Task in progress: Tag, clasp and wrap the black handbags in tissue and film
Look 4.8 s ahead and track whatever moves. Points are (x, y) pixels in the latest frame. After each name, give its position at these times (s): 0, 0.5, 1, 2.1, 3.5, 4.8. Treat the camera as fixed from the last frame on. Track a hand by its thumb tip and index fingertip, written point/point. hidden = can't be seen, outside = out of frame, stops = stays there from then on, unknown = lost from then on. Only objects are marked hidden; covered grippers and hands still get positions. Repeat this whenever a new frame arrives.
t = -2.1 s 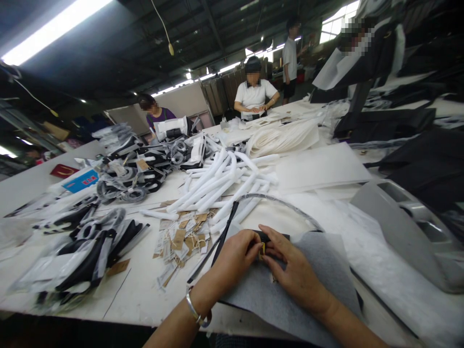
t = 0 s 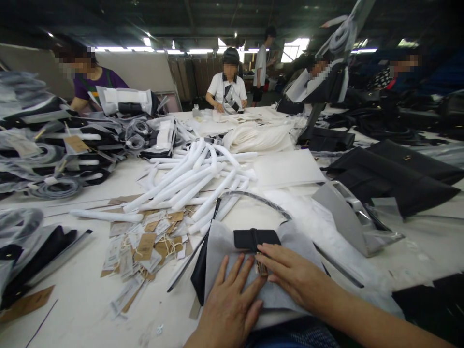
black handbag with gold clasp: (257, 261) (256, 259) (251, 239) (252, 247) (252, 266) (248, 262)
translucent tissue sheet: (261, 266) (258, 258) (252, 238) (253, 248) (258, 270) (260, 269)
left hand: (259, 302)/(268, 274) (254, 276)/(261, 271) (242, 246)/(240, 230) (242, 260)/(247, 248) (255, 295)/(262, 274) (254, 292)/(258, 278)
right hand: (273, 273)/(255, 258) (281, 288)/(265, 271) (271, 235)/(264, 226) (266, 257)/(256, 239) (257, 269)/(249, 260) (253, 269)/(256, 266)

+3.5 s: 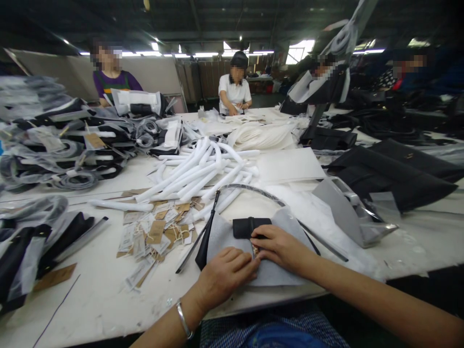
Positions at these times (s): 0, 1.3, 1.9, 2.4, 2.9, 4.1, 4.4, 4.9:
black handbag with gold clasp: (252, 249) (249, 247) (252, 248) (252, 248) (254, 248) (266, 246) stops
left hand: (254, 274)/(261, 257) (254, 271)/(257, 260) (253, 272)/(253, 264) (254, 274)/(256, 264) (254, 271)/(257, 263) (263, 244)/(258, 233) (259, 246)/(253, 237) (253, 245)/(246, 239)
right hand: (257, 253)/(249, 245) (254, 254)/(256, 252) (255, 253)/(257, 254) (250, 242)/(262, 254) (264, 259)/(259, 246) (264, 256)/(265, 247) (264, 257)/(268, 250) (264, 256)/(269, 252)

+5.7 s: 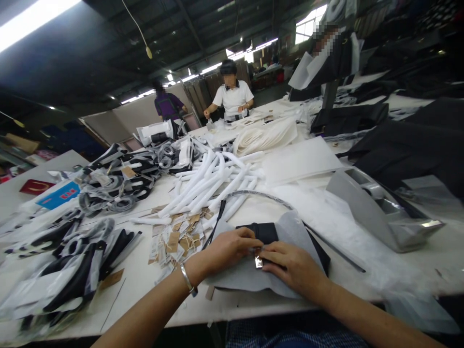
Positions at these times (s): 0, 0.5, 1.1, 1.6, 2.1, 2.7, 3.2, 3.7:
left hand: (252, 250)/(263, 248) (254, 252)/(257, 254) (245, 255)/(251, 258) (262, 252)/(261, 255) (257, 245)/(259, 254) (260, 264)/(259, 267) (260, 267)/(260, 269) (260, 268)/(265, 251)
right hand: (263, 266)/(256, 257) (263, 266)/(258, 257) (262, 265)/(256, 254) (263, 265)/(261, 260) (263, 255)/(260, 258) (265, 259)/(259, 260) stops

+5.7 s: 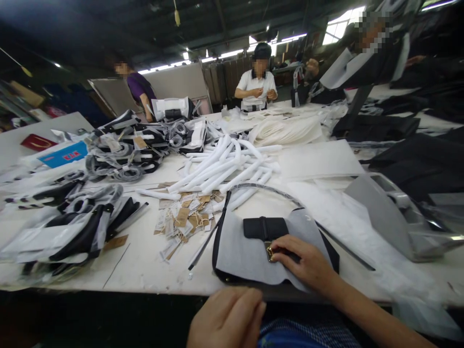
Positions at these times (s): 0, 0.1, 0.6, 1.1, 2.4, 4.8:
black handbag with gold clasp: (271, 249) (270, 248) (262, 247) (261, 247) (263, 247) (266, 243)
right hand: (274, 254)/(270, 251) (274, 254)/(270, 251) (272, 253)/(268, 257) (269, 253)/(272, 259) (278, 255)/(265, 245) (317, 173)/(306, 166)

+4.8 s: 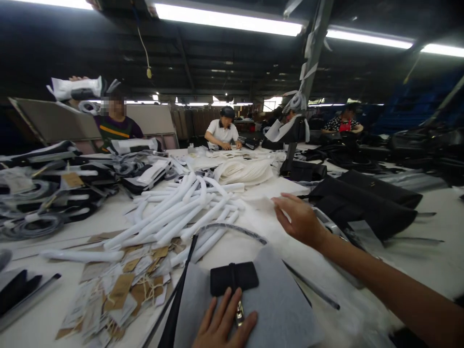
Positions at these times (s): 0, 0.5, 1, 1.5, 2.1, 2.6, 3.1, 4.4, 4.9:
translucent tissue sheet: (245, 311) (239, 321) (240, 322) (242, 319) (246, 317) (244, 321) (243, 307) (246, 320) (241, 319)
white rectangular foam pad: (270, 211) (240, 289) (249, 310) (249, 315) (254, 314) (251, 312) (248, 303) (248, 314) (239, 312)
white foam tube: hidden hidden hidden hidden (215, 236) (247, 207) outside hidden hidden
left hand: (250, 347)/(258, 318) outside/(255, 316) outside/(248, 338) outside/(260, 323) outside/(256, 326) (246, 344)/(257, 320) (238, 333)/(254, 307) (244, 346)/(266, 319) outside/(271, 325)
right hand: (276, 214)/(266, 207) (269, 302)/(242, 283) (253, 331)/(237, 297) (254, 332)/(238, 304) (230, 227)/(227, 222) (269, 193)/(268, 192) outside (273, 326)/(260, 300) (268, 322)/(245, 303)

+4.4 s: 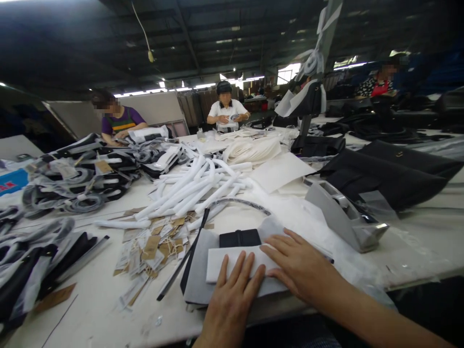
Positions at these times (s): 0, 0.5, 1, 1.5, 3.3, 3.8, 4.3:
black handbag with gold clasp: (245, 263) (240, 263) (243, 265) (241, 263) (242, 252) (234, 263) (238, 263)
translucent tissue sheet: (248, 268) (244, 267) (246, 268) (243, 267) (245, 255) (238, 266) (238, 267)
white rectangular foam pad: (250, 264) (242, 262) (249, 264) (243, 264) (245, 253) (239, 265) (239, 265)
left hand: (246, 285)/(265, 268) (255, 290)/(267, 270) (253, 288)/(257, 262) (236, 280)/(260, 264) (246, 269)/(259, 254) (243, 283)/(254, 269) (244, 284)/(254, 269)
right hand: (271, 273)/(260, 254) (267, 271)/(247, 257) (283, 303)/(272, 299) (297, 297)/(297, 305) (291, 252)/(278, 249) unknown

